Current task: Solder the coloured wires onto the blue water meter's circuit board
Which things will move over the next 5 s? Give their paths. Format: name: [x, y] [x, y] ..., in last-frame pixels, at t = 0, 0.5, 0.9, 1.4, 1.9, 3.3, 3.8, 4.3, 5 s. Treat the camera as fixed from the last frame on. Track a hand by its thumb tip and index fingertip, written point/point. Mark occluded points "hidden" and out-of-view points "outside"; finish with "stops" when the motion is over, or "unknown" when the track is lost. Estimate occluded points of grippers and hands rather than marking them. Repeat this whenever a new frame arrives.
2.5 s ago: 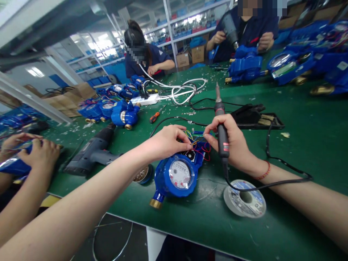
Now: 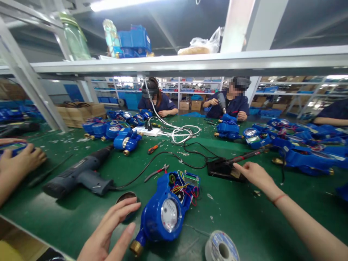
blue water meter with exposed coloured wires: [169, 207] [175, 204] [179, 193] [179, 196] [173, 197] [163, 208] [162, 209] [162, 210] [178, 210]
right hand: [233, 164]/[241, 173] [189, 174]/[179, 167] [198, 185]/[200, 192] [193, 224]/[210, 227] [194, 216]/[208, 220] [172, 213]/[168, 209] [174, 212]/[172, 210] [177, 216]/[172, 210] [183, 235]/[176, 208]

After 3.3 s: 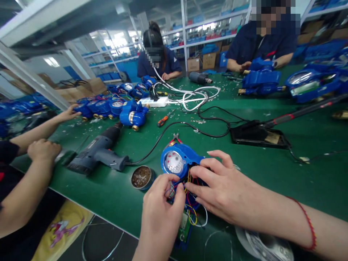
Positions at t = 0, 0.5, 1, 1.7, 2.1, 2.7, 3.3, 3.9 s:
blue water meter with exposed coloured wires: [182, 178] [181, 178] [182, 180] [198, 180] [203, 179] [204, 183] [204, 180] [212, 173]
left hand: [179, 184]/[179, 182] [183, 181]/[182, 187] [181, 182]/[180, 189] [186, 187]/[188, 194] [184, 187]/[188, 193] [184, 182]/[185, 188] [185, 185]/[187, 192] [184, 189]/[188, 190]
right hand: [193, 193]/[188, 187] [195, 192]/[193, 188] [200, 197]/[193, 188] [209, 214]/[197, 187] [200, 211]/[197, 186] [193, 218]/[195, 201] [194, 224]/[193, 202] [162, 135]/[157, 141]

